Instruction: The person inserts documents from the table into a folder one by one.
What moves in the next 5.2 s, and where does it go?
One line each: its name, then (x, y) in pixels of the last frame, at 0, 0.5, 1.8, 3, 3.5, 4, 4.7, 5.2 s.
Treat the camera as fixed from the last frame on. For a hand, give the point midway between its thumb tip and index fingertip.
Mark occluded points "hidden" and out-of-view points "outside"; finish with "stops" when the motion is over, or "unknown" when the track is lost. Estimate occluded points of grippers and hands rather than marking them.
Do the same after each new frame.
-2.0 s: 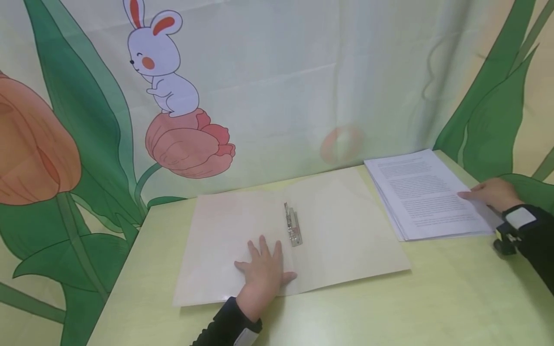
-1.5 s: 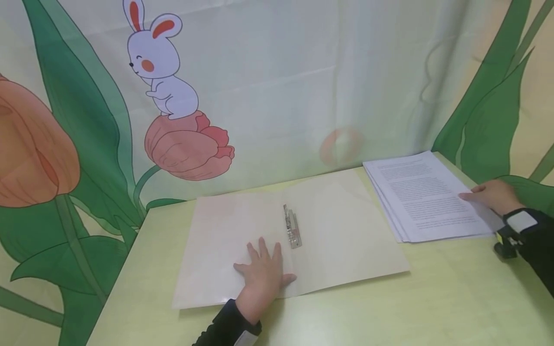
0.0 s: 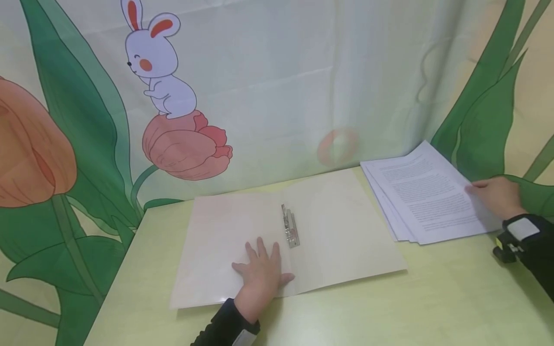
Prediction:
white document with dense black text: (432, 194) (431, 191) (430, 188) (406, 189) (393, 192) (382, 194) (369, 201) (362, 204)
right hand: (464, 186) (464, 181) (475, 187) (447, 186) (431, 187) (421, 185) (406, 190) (398, 192)

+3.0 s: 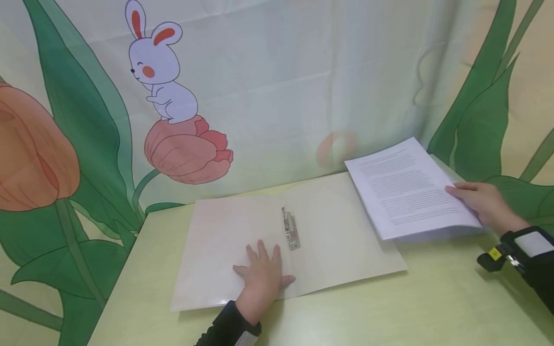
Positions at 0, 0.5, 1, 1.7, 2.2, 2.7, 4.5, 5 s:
white document with dense black text: (404, 190) (392, 194) (381, 196) (368, 203) (362, 206) (356, 207) (340, 217) (337, 222)
right hand: (445, 187) (429, 188) (419, 187) (404, 192) (397, 194) (390, 196) (370, 207) (365, 212)

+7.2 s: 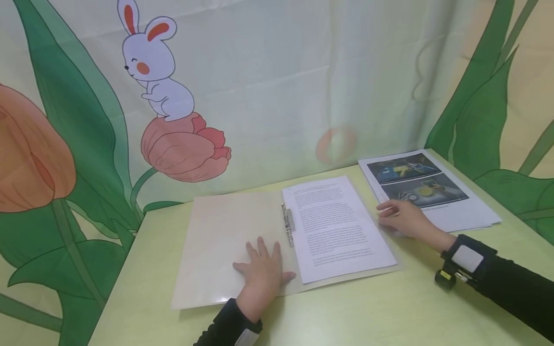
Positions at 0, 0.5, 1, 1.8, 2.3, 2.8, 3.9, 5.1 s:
right hand: (374, 213) (398, 204) (417, 197) (448, 195) (462, 197) (463, 199) (463, 198) (471, 196)

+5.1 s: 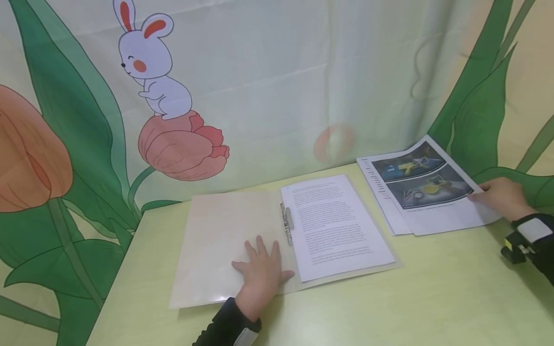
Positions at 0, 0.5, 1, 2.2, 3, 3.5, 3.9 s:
white document with two color photos: (430, 186) (433, 183) (432, 181) (415, 180) (395, 185) (383, 187) (375, 191)
right hand: (469, 194) (470, 190) (473, 191) (456, 191) (438, 193) (425, 193) (416, 196)

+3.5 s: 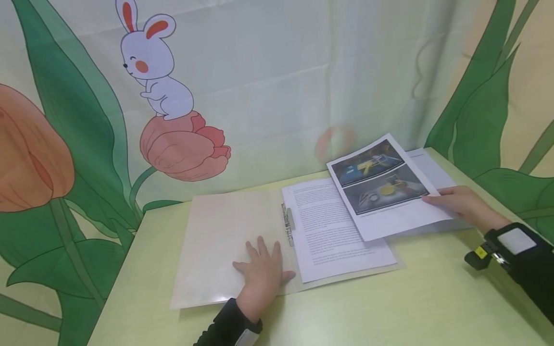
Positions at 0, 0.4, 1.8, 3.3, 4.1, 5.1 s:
white document with two color photos: (384, 187) (377, 192) (353, 205) (339, 219) (337, 223) (336, 224)
right hand: (427, 194) (418, 197) (389, 207) (373, 216) (367, 226) (364, 230)

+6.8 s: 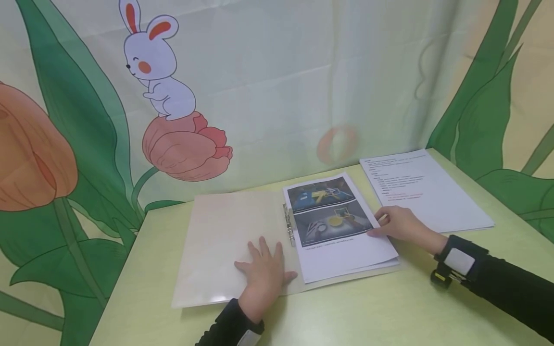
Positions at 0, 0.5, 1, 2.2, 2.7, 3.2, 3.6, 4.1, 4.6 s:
right hand: (368, 226) (374, 224) (391, 216) (437, 202) (446, 201) (452, 201) (456, 201) unknown

